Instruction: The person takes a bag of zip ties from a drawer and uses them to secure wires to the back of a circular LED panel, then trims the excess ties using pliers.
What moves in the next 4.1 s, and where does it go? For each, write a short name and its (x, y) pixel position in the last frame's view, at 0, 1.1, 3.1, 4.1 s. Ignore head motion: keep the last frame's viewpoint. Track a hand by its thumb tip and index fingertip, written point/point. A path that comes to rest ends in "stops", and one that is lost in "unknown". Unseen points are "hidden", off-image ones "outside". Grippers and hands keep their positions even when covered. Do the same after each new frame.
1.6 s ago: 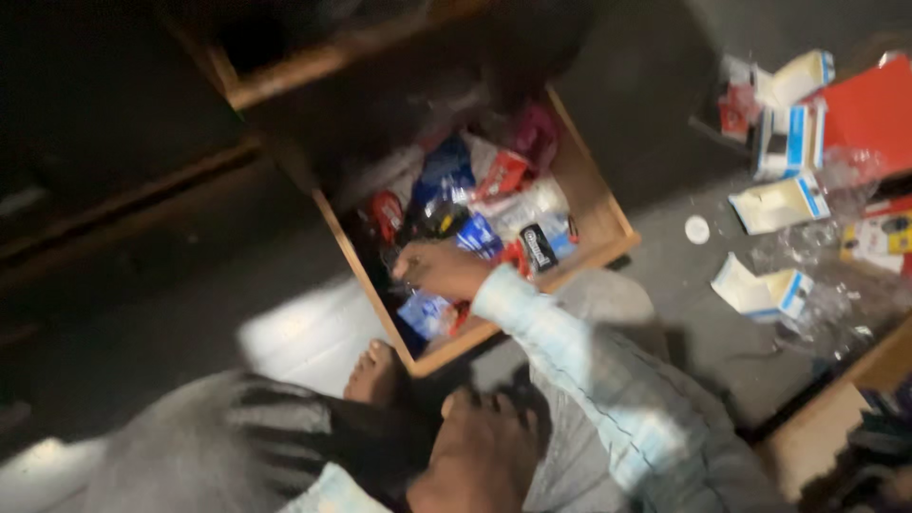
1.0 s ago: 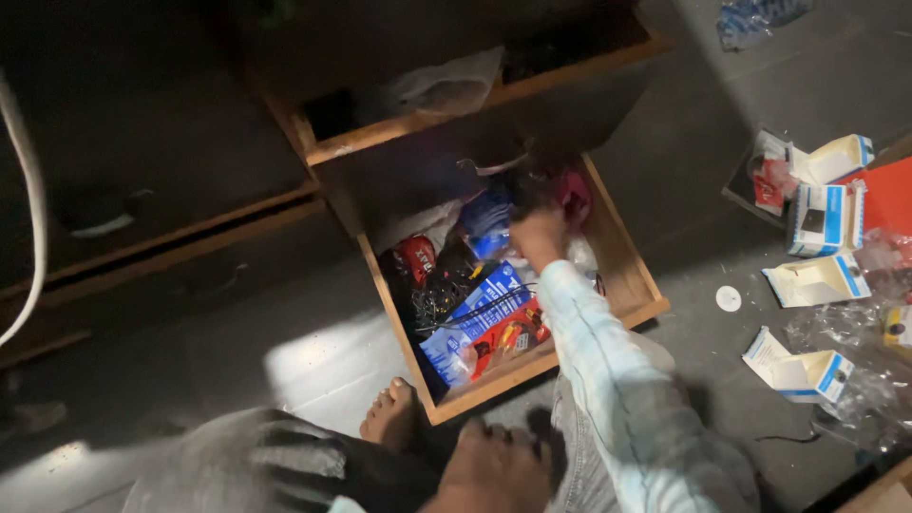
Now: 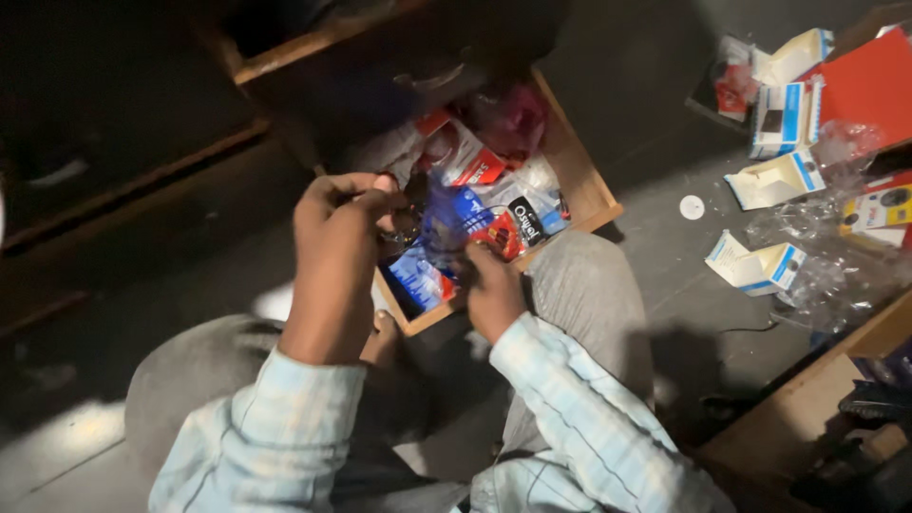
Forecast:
clear bag of white zip ties: hidden hidden (483, 340) (487, 243)
blue printed packet: (456, 221) (493, 192) (493, 192) hidden
light blue printed packet: (418, 279) (394, 290) (435, 264) hidden
left hand: (384, 182)/(380, 180) (340, 161)/(347, 172) (440, 357)/(437, 336) (549, 317)/(534, 311)
right hand: (473, 261)/(473, 256) (385, 223)/(381, 219) (502, 283)/(500, 284) (489, 273)/(498, 269)

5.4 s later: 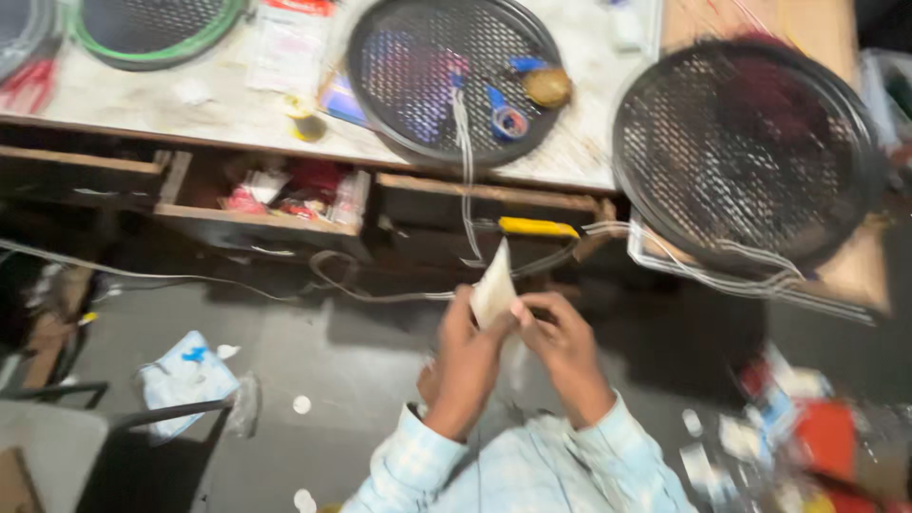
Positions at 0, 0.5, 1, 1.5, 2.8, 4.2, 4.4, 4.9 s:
clear bag of white zip ties: (493, 288) (482, 233) (490, 206) (449, 170) (414, 182) (419, 212) (430, 194) (414, 178)
left hand: (518, 313)/(502, 311) (504, 240)/(493, 224) (495, 199)/(496, 196) (469, 178)/(457, 168) (429, 190)/(422, 178) (407, 191)/(396, 178) (407, 166)/(401, 163) (396, 139)/(396, 117)
right hand: (523, 323)/(520, 307) (510, 248)/(524, 208) (512, 207)/(518, 194) (482, 169)/(483, 164) (457, 188)/(457, 187) (436, 189)/(438, 166) (442, 165)/(442, 162) (429, 164)/(431, 157)

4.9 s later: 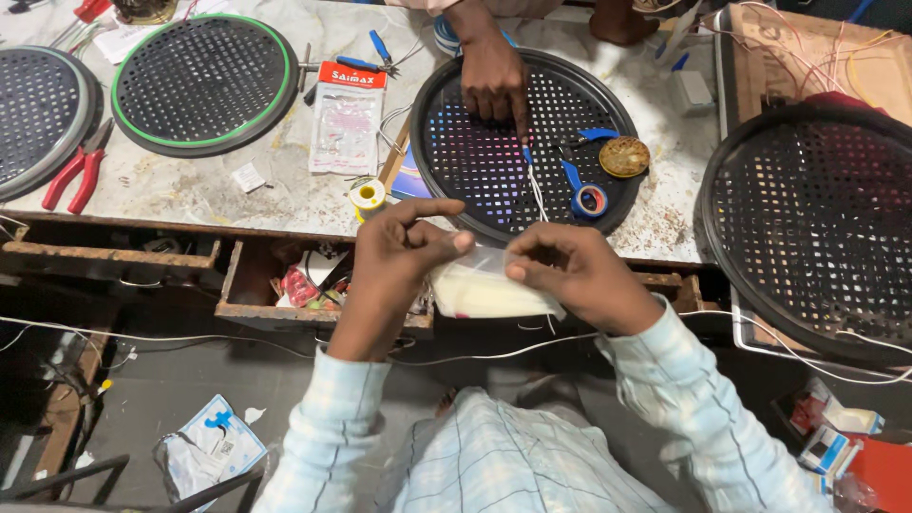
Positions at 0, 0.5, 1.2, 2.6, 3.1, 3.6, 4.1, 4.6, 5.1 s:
clear bag of white zip ties: (489, 286) hidden hidden (484, 189) (500, 210) (496, 208) (488, 237) (480, 202) (478, 187)
left hand: (470, 244)/(464, 212) (495, 381)/(503, 342) (518, 394)/(517, 364) (480, 204)/(459, 198) (492, 214)/(488, 218) (473, 206)/(465, 207) (510, 226)/(487, 204) (476, 195)/(462, 180) (472, 178)/(460, 160)
right hand: (506, 270)/(505, 258) (556, 304)/(561, 290) (581, 316)/(581, 302) (523, 213)/(525, 205) (522, 205)/(525, 206) (533, 196)/(538, 193) (504, 223)/(511, 215) (551, 172)/(580, 150) (560, 156)/(565, 134)

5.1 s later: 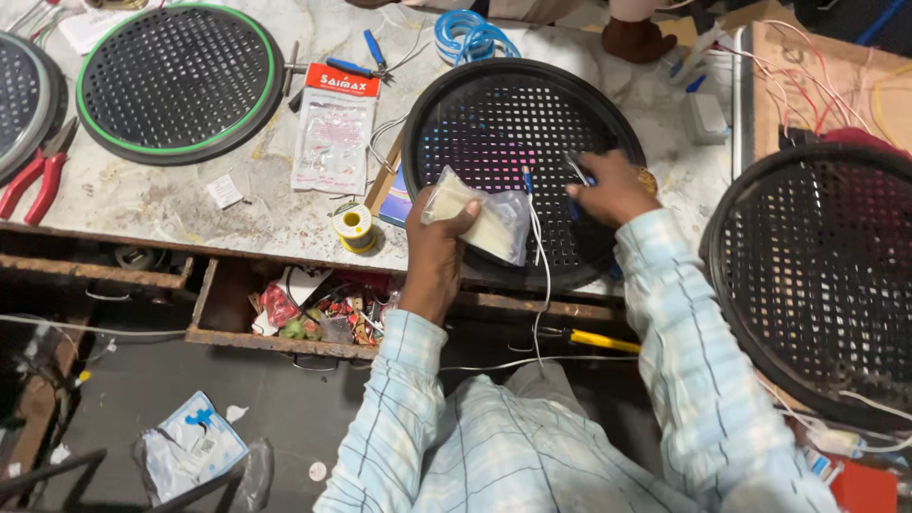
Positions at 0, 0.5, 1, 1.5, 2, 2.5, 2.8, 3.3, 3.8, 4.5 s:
clear bag of white zip ties: (480, 217) (473, 229) (459, 235) (475, 347) (417, 413) (446, 320) (445, 322) (441, 312) (454, 312) (454, 298)
blue-handled cutting pliers: (580, 177) (506, 213) (497, 258) (614, 237) (717, 219) (547, 359) (526, 387) (499, 382) (506, 367) (486, 360)
left hand: (475, 207)/(463, 185) (476, 212)/(460, 190) (467, 234)/(446, 205) (469, 356)/(458, 328) (429, 415)/(423, 381) (448, 297)/(445, 276) (441, 288)/(446, 273) (435, 279)/(448, 274) (450, 277)/(446, 276) (472, 293)/(453, 295)
right hand: (570, 181)/(577, 158) (525, 238)/(512, 197) (512, 265)/(498, 237) (506, 324)/(509, 317) (679, 229)/(691, 206) (495, 313)/(494, 292) (481, 321)/(494, 301) (464, 334)/(468, 298) (482, 329)/(479, 313) (471, 341)/(478, 317)

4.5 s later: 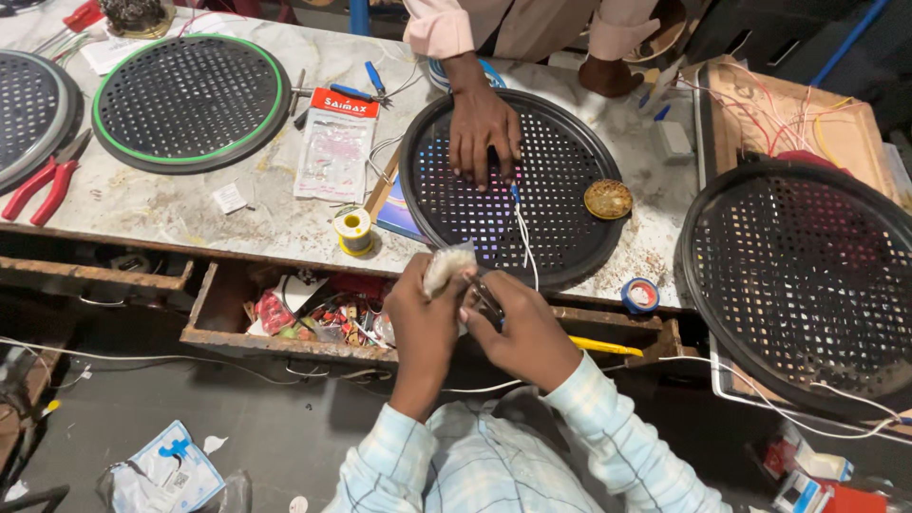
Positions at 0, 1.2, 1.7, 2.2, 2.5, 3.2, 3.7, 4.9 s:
clear bag of white zip ties: (452, 274) (450, 312) (468, 286) (478, 252) (473, 248) (458, 299) (437, 181) (445, 208)
blue-handled cutting pliers: (486, 302) (500, 321) (507, 290) (505, 247) (489, 240) (530, 302) (561, 240) (550, 260)
single white zip tie: hidden hidden hidden hidden hidden (519, 254) (549, 228) (553, 200)
left hand: (468, 268)/(451, 272) (455, 288)/(463, 293) (475, 270)/(491, 273) (482, 226)/(492, 237) (479, 211)/(491, 218) (457, 253)/(454, 259) (451, 194)/(410, 177) (516, 221)/(506, 226)
right hand: (469, 312)/(474, 291) (472, 330)/(474, 322) (489, 304)/(493, 298) (496, 249)/(499, 242) (489, 241)/(487, 235) (519, 279)/(517, 282) (564, 245)/(570, 224) (551, 202)/(551, 200)

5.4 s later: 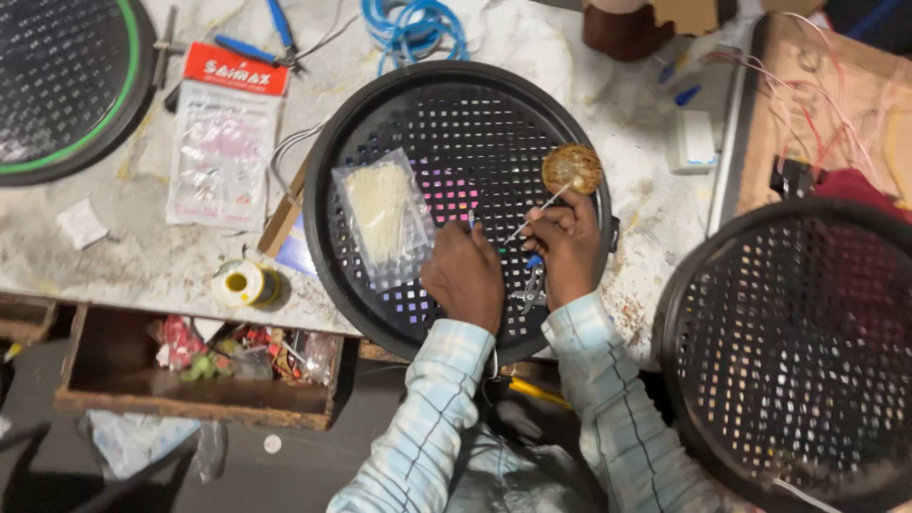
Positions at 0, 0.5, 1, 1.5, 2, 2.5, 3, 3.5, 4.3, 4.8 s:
clear bag of white zip ties: (385, 217) (385, 217) (385, 217) (385, 217) (385, 217) (385, 217) (385, 217) (385, 217) (385, 217) (364, 252)
round black perforated LED panel: (457, 211) (457, 211) (457, 211) (466, 216) (472, 226) (476, 227) (474, 226) (479, 226) stops
single white zip tie: (539, 212) (510, 202) (507, 203) (520, 192) (540, 200) (541, 203) (541, 203) (537, 204) (509, 212) (511, 220)
left hand: (480, 228)/(467, 235) (483, 227)/(470, 230) (477, 252)/(426, 260) (339, 321)/(362, 311) (421, 255)/(442, 239) (419, 256)/(441, 238) (413, 264)/(436, 243) (408, 265)/(432, 242) (423, 289)/(377, 283) (461, 281)/(440, 246)
right hand: (538, 212)/(549, 194) (514, 200)/(517, 199) (507, 198)/(510, 200) (516, 191)/(517, 197) (536, 197)/(536, 205) (535, 198)/(539, 207) (538, 198)/(542, 207) (526, 206)/(531, 213) (496, 222)/(504, 226) (501, 223)/(507, 231)

